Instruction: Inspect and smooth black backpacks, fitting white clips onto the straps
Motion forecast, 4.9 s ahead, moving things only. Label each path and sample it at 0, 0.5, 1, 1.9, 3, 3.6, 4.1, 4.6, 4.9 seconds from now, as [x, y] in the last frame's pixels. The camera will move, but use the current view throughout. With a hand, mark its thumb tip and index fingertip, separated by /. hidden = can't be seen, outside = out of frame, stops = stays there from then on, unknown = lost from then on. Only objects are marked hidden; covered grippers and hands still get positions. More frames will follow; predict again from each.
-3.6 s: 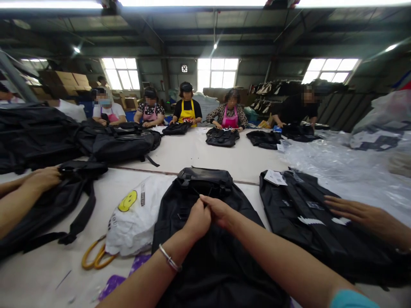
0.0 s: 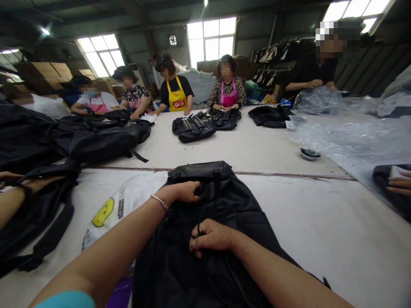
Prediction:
left hand: [197, 200]/[202, 194] [199, 225]/[205, 213] [192, 190]/[202, 187] [200, 180]/[201, 175] [200, 179]/[203, 179] [198, 202]/[205, 191] [198, 205]/[202, 195] [195, 219]/[197, 210] [193, 225]/[195, 229]
right hand: [193, 247]/[192, 253] [195, 255]/[192, 262] [194, 260]/[197, 264] [194, 255]/[198, 260] [193, 256]/[195, 261] [195, 259]/[194, 263] [195, 260]/[193, 264] [196, 269]/[206, 270] [198, 293]/[202, 288]

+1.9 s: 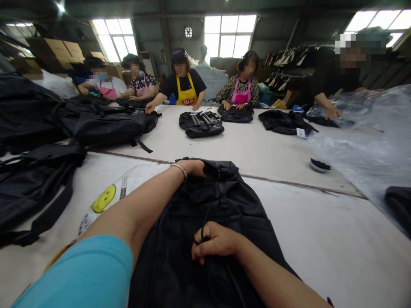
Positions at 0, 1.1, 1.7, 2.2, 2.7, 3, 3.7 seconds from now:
black backpack with top flap: [209, 236] [208, 235] [209, 236] [208, 235] [208, 237] [206, 233] [202, 242]
left hand: [204, 178]/[206, 173] [205, 177]/[207, 177] [201, 200]/[209, 189] [201, 203]/[205, 193] [197, 217]/[200, 208] [196, 223]/[197, 227] [197, 223]/[196, 228]
right hand: [196, 256]/[199, 261] [195, 256]/[195, 262] [196, 259]/[194, 263] [196, 260]/[193, 264] [196, 270]/[207, 272] [197, 296]/[201, 290] [210, 226]/[200, 219]

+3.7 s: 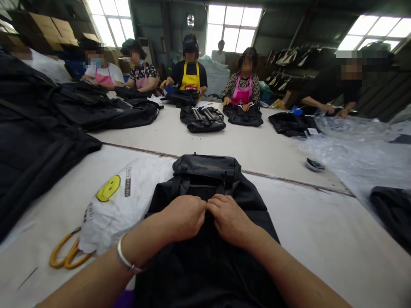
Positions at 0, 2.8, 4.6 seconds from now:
black backpack with top flap: [208, 231] [225, 254] [209, 221]
right hand: [215, 216]/[205, 210] outside [238, 170]/[236, 175]

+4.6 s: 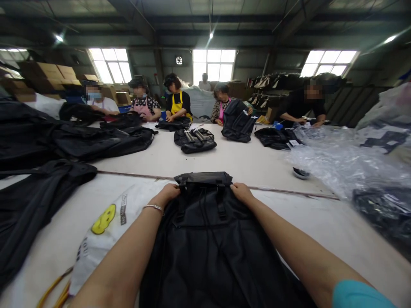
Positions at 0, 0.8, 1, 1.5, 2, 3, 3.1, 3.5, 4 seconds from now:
black backpack with top flap: [209, 244] [212, 247] [212, 252] [211, 254] [206, 242] [196, 214] [200, 218] [202, 235] [203, 235]
left hand: [184, 191]/[181, 194] [178, 187]/[174, 188] [181, 196]/[185, 188] [196, 205]/[199, 206] [202, 207]/[203, 209] [202, 208]/[205, 210] stops
right hand: [231, 185]/[231, 191] [234, 193]/[234, 187] [227, 209]/[228, 208] [223, 228]/[223, 229] [204, 192]/[204, 192] unknown

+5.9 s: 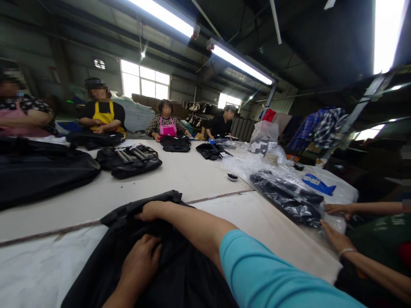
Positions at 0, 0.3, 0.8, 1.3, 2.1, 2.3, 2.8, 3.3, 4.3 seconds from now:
black backpack with top flap: [164, 265] [162, 282] [166, 286] [168, 284] [165, 289] [164, 289] [164, 291] [163, 293] [172, 302]
left hand: [158, 244]/[162, 243] [157, 249]/[161, 245] [158, 249]/[161, 246] [158, 250]/[161, 246] [158, 250]/[161, 246] [158, 251]/[161, 246] [158, 249]/[162, 246] [153, 243]/[156, 233] [154, 235]/[154, 223]
right hand: [131, 221]/[139, 217] [141, 226]/[145, 214] [144, 227]/[145, 214] [146, 224]/[148, 212] [141, 228]/[138, 222] [143, 229]/[146, 225] [133, 231]/[144, 228] unknown

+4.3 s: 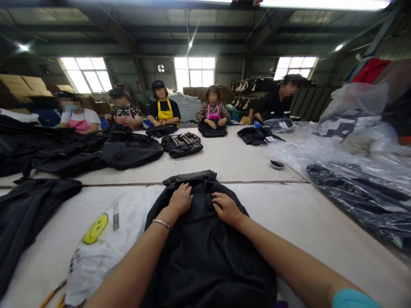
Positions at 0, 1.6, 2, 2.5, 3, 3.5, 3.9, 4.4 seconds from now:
black backpack with top flap: [200, 240] [204, 234] [203, 233] [201, 233] [201, 230] [202, 230] [202, 230] [201, 227]
right hand: [216, 205]/[211, 203] [215, 210]/[212, 204] [210, 209]/[211, 206] [210, 209]/[210, 205] [214, 187]/[216, 184] [215, 186]/[217, 187] [215, 186]/[217, 187] [217, 182]/[219, 186]

